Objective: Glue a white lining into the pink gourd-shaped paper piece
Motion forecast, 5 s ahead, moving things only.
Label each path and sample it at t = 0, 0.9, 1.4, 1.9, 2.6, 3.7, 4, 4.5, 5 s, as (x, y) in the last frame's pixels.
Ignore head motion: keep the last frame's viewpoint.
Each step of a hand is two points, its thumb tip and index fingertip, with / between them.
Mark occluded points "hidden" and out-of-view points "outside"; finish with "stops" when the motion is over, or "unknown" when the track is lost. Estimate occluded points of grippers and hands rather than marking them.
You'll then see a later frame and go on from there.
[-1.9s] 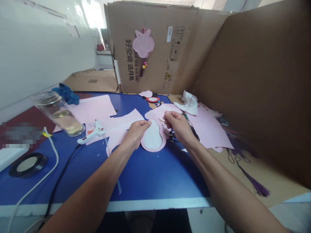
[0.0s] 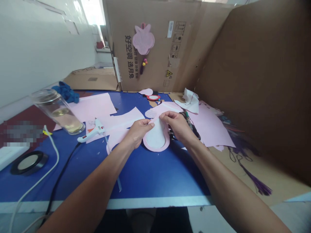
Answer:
pink gourd-shaped paper piece with white lining: (156, 135) (155, 135) (155, 136) (157, 134) (163, 128) (158, 137) (156, 138) (156, 138) (150, 129)
left hand: (159, 125)/(155, 125) (157, 121)/(154, 125) (158, 122)/(155, 126) (159, 125)/(157, 125) (163, 133)/(162, 132) (160, 124)/(156, 125) (159, 124)/(154, 126) (159, 122)/(154, 126) (147, 115)/(144, 118)
right hand: (160, 116)/(161, 119) (159, 116)/(161, 120) (157, 118)/(159, 121) (159, 116)/(161, 120) (167, 110)/(169, 114) (156, 119)/(160, 122) (155, 120)/(157, 122) (155, 120)/(157, 123) (151, 124)/(153, 125)

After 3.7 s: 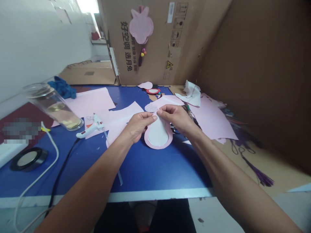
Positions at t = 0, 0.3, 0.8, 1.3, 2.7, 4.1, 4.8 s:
pink gourd-shaped paper piece with white lining: (158, 131) (156, 132) (156, 132) (150, 123) (137, 113) (141, 115) (152, 126)
left hand: (160, 118)/(156, 119) (159, 118)/(154, 120) (159, 116)/(154, 120) (146, 109)/(143, 112) (127, 100)/(126, 105) (132, 101)/(130, 106) (151, 111)/(147, 114)
right hand: (156, 112)/(159, 116) (155, 113)/(157, 116) (155, 114)/(157, 117) (151, 117)/(152, 119) (148, 125)/(152, 126) (148, 125)/(150, 120) (153, 114)/(155, 115)

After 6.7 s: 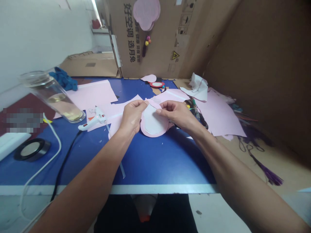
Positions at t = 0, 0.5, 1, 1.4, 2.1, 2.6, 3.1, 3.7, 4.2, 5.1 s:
pink gourd-shaped paper piece with white lining: (154, 119) (154, 118) (154, 119) (154, 119) (156, 122) (161, 115) (161, 115) (159, 114) (157, 112) (155, 110)
left hand: (150, 102)/(147, 106) (149, 102)/(147, 106) (149, 102)/(147, 105) (150, 102)/(147, 106) (154, 104)/(151, 106) (160, 110)/(156, 114) (157, 110)/(157, 113) (154, 108)/(154, 111) (152, 105)/(152, 110) (150, 104)/(149, 108)
right hand: (156, 111)/(159, 111) (156, 114)/(158, 111) (158, 113)/(158, 110) (156, 111)/(159, 111) (156, 112)/(159, 113) (163, 106)/(167, 107) (162, 106)/(166, 108) (163, 100)/(169, 108) (160, 116)/(161, 106) (162, 111)/(165, 107)

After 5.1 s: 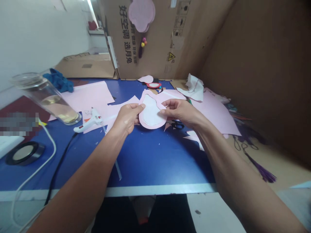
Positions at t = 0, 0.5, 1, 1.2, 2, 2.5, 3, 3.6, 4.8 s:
pink gourd-shaped paper piece with white lining: (152, 111) (154, 110) (155, 109) (154, 109) (150, 106) (155, 108) (157, 109) (156, 114) (153, 120)
left hand: (146, 105)/(145, 109) (148, 109)/(150, 110) (150, 114)/(153, 111) (151, 114)/(153, 111) (145, 109)/(148, 108) (150, 112)/(152, 110) (152, 111)/(153, 111) (151, 104)/(148, 110) (145, 102)/(144, 106)
right hand: (158, 112)/(162, 108) (159, 113)/(163, 108) (160, 111)/(163, 108) (160, 110)/(163, 109) (161, 105)/(163, 107) (160, 106)/(163, 108) (161, 107)/(165, 109) (158, 110)/(163, 112) (155, 115)/(160, 116)

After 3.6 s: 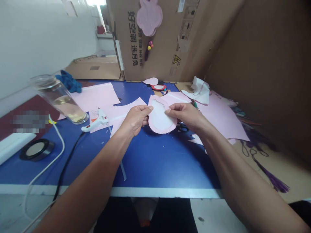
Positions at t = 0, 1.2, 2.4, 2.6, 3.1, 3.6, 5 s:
pink gourd-shaped paper piece with white lining: (161, 116) (158, 121) (159, 122) (161, 126) (164, 127) (165, 126) (161, 128)
left hand: (157, 106)/(153, 111) (151, 104)/(150, 107) (154, 106)/(152, 109) (161, 108)/(155, 113) (163, 108)/(157, 111) (164, 113)/(158, 115) (161, 111)/(156, 115)
right hand: (163, 112)/(168, 114) (160, 117)/(165, 118) (159, 113)/(163, 115) (158, 113)/(160, 115) (159, 114)/(163, 116) stops

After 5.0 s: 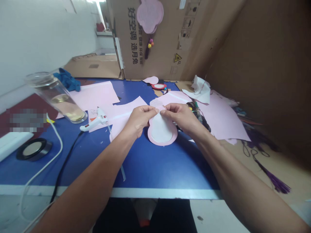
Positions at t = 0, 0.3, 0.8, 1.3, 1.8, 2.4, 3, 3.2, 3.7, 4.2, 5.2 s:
pink gourd-shaped paper piece with white lining: (162, 127) (162, 126) (160, 128) (161, 127) (159, 128) (159, 131) (159, 130) (159, 130) (159, 132) (157, 134) (155, 129)
left hand: (162, 111)/(156, 114) (163, 113)/(157, 115) (160, 114)/(156, 116) (160, 114)/(155, 116) (158, 113)/(155, 116) (159, 116)/(156, 119) (161, 114)/(156, 118) (161, 113)/(156, 118) (158, 116)/(156, 119) (159, 118)/(157, 120) (155, 114)/(154, 117)

